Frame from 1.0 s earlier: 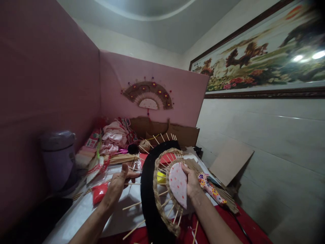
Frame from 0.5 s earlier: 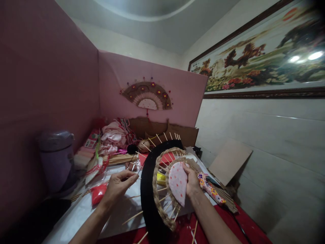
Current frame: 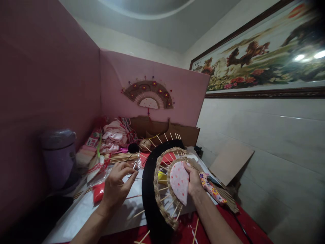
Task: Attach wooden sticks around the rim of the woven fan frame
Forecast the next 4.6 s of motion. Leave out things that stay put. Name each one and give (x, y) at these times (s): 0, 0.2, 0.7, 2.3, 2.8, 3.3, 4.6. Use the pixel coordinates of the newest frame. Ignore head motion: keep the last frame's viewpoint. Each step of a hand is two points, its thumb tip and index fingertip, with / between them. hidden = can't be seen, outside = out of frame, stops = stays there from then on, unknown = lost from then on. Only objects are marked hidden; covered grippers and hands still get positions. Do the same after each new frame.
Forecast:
woven fan frame with black rim and sticks: (163, 182) (163, 182) (165, 180) (174, 169) (175, 168) (176, 168) hidden
black yarn ball: (134, 148) (134, 148) (134, 148) (150, 187) (154, 192) (158, 198) (158, 198)

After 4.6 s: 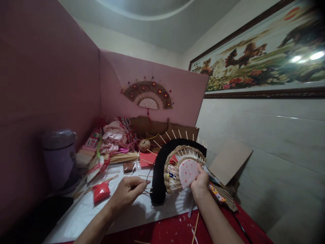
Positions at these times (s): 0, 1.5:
left hand: (147, 181)/(144, 196) (151, 188)/(154, 194)

